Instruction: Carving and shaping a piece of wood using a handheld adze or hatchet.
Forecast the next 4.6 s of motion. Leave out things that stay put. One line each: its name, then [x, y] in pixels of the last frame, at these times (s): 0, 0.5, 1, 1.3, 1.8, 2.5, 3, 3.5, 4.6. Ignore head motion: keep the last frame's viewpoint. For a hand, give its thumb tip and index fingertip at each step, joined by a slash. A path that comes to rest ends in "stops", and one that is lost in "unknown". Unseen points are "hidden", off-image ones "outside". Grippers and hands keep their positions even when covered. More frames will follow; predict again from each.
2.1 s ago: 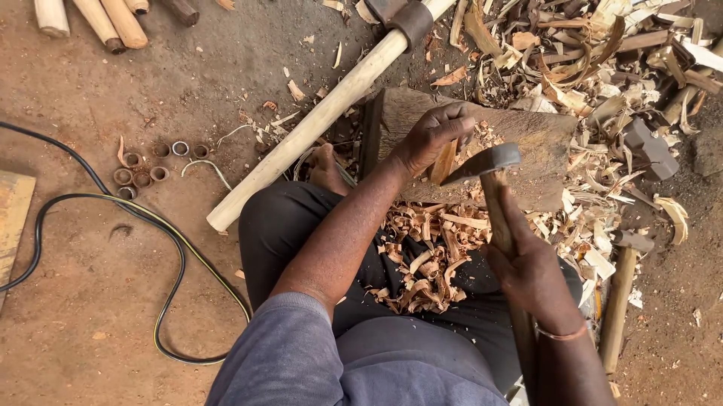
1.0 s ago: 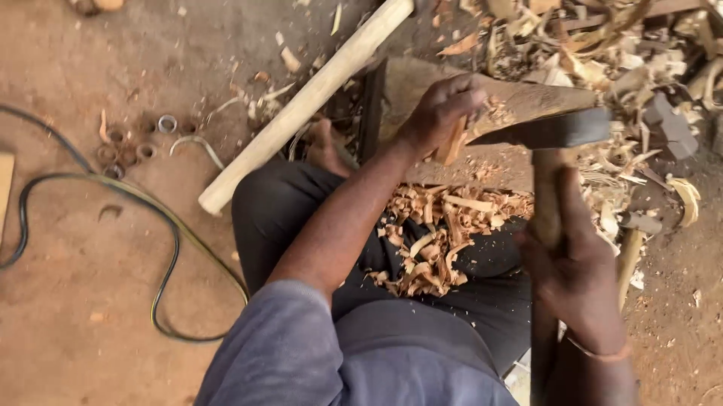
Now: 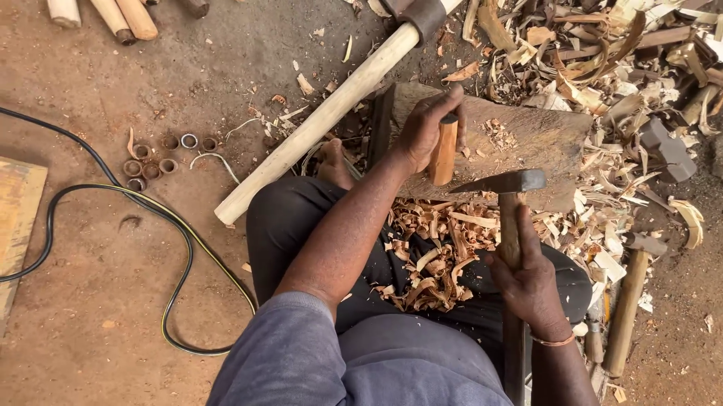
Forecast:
steel adze with wooden handle: [511, 235] [519, 222] [531, 224] [511, 220] [520, 216] [608, 236] [616, 241] [601, 241] [568, 220]
left hand: [454, 93]/[461, 124] [472, 120]/[464, 130] [469, 117]/[465, 129] [470, 117]/[465, 130] [469, 117]/[464, 127] [469, 117]/[463, 127] [468, 115]/[462, 126] [465, 113]/[458, 124] [477, 124]/[467, 136]
right hand: [489, 261]/[526, 206] [507, 254]/[533, 189] [508, 256]/[542, 190] [501, 246]/[535, 179] [508, 243]/[545, 174] [556, 264]/[642, 196] [555, 262]/[643, 198] [552, 261]/[634, 200] [542, 253]/[607, 181]

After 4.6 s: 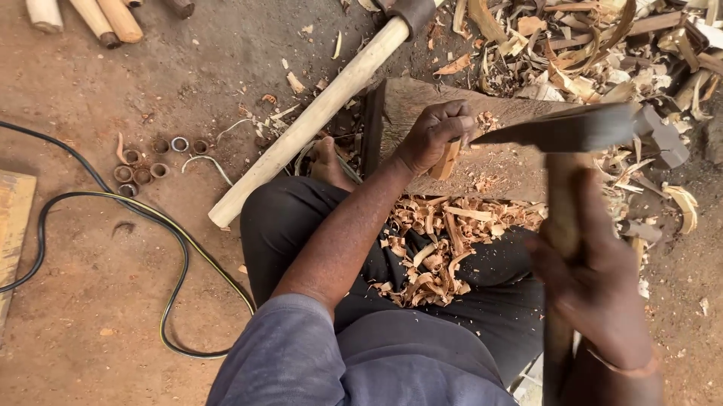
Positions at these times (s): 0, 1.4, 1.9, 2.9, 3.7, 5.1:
steel adze with wooden handle: [564, 217] [512, 225] [498, 228] [500, 226] [551, 220] [526, 222]
left hand: [469, 122]/[460, 133] [461, 118]/[456, 130] [463, 119]/[459, 132] [453, 102]/[452, 121] [453, 119]/[448, 129] [452, 107]/[449, 117]
right hand: [538, 250]/[601, 177] [512, 251]/[545, 183] [490, 257]/[511, 193] [483, 250]/[511, 190] [527, 252]/[578, 182] [506, 250]/[537, 188]

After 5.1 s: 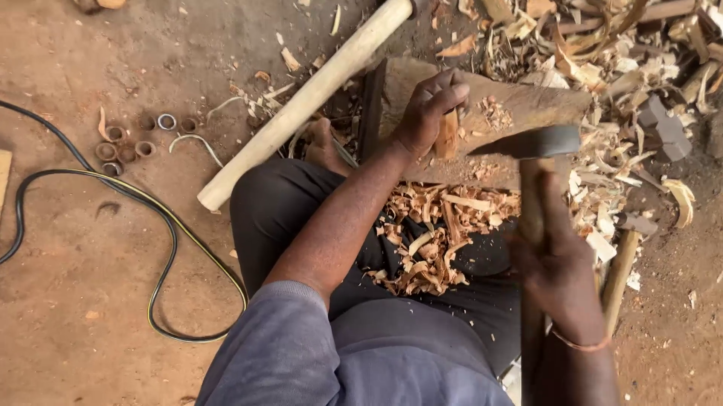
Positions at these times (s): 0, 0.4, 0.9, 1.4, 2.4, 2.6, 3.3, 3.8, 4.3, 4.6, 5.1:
steel adze with wooden handle: [532, 214] [508, 210] [564, 245] [603, 247] [600, 246] [493, 218] [509, 212] [518, 197] [515, 204] [523, 218] [527, 223]
short orange-brown wood piece: [447, 131] [439, 138] [441, 138] [442, 139] [442, 138] [440, 143] [442, 125] [426, 135] [452, 95] [447, 111] [448, 126]
left hand: [460, 94]/[455, 105] [452, 88]/[448, 106] [458, 82]/[454, 120] [461, 84]/[453, 123] [462, 91]/[456, 124] [467, 91]/[460, 121] [436, 68]/[442, 96] [422, 150]/[413, 127] [453, 76]/[469, 69] [452, 96]/[455, 79] [468, 101]/[466, 93]
right hand: [510, 242]/[545, 180] [491, 234]/[519, 172] [524, 257]/[586, 198] [548, 259]/[643, 201] [548, 267]/[638, 195] [490, 249]/[512, 185] [497, 232]/[532, 179] [494, 214]/[542, 163] [499, 223]/[537, 170] [499, 233]/[544, 181] [500, 238]/[549, 186]

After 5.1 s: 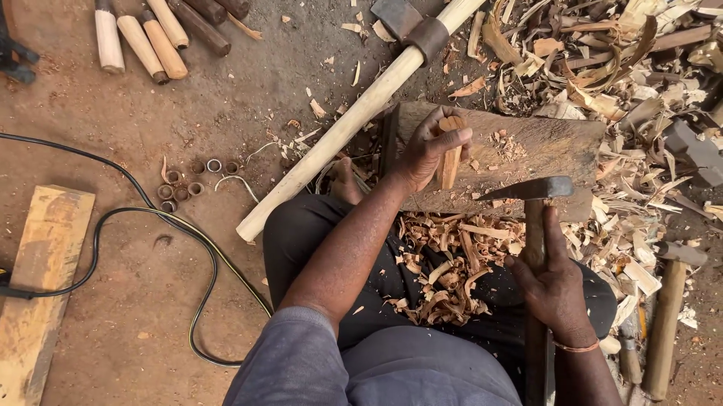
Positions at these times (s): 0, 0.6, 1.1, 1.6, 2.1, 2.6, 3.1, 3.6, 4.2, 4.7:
steel adze with wooden handle: [535, 246] [551, 243] [589, 251] [550, 243] [521, 232] [513, 232] [534, 228] [545, 234] [579, 247] [549, 237]
short orange-brown wood piece: [450, 153] [454, 167] [458, 170] [453, 172] stops
left hand: [465, 130]/[467, 123] [465, 145]/[465, 141] [472, 150]/[470, 147] [472, 150]/[470, 148] [469, 147]/[469, 145] [464, 147]/[463, 144] [463, 146]/[463, 145] [466, 146]/[466, 144] [460, 145]/[462, 142] [457, 144]/[460, 141]
right hand: [511, 262]/[555, 208] [525, 265]/[568, 199] [542, 270]/[620, 208] [522, 264]/[568, 195] [508, 254]/[545, 185] [502, 256]/[532, 188] [513, 254]/[550, 182] [518, 264]/[555, 190] [536, 268]/[600, 193] [517, 260]/[562, 195]

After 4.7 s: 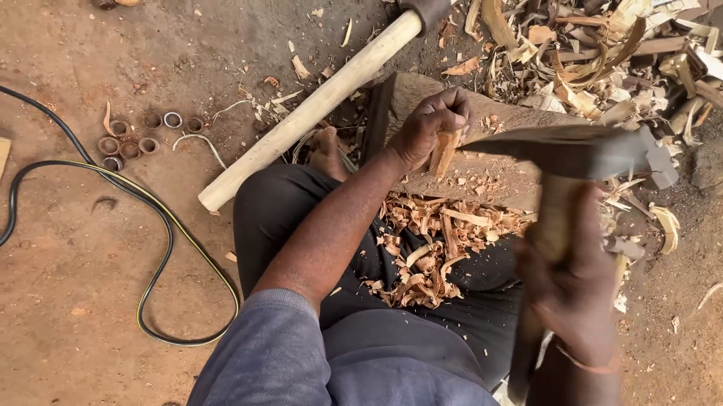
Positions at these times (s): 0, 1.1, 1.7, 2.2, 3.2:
steel adze with wooden handle: [554, 228] [511, 216] [554, 223] [577, 222] [501, 225]
left hand: [458, 121]/[459, 118] [461, 119]/[460, 118] [459, 117]/[457, 115] [457, 113]/[457, 112] [456, 104]/[454, 108]
right hand: [515, 248]/[576, 187] [498, 238]/[535, 172] [516, 248]/[556, 180] [542, 240]/[619, 171] [482, 240]/[521, 185]

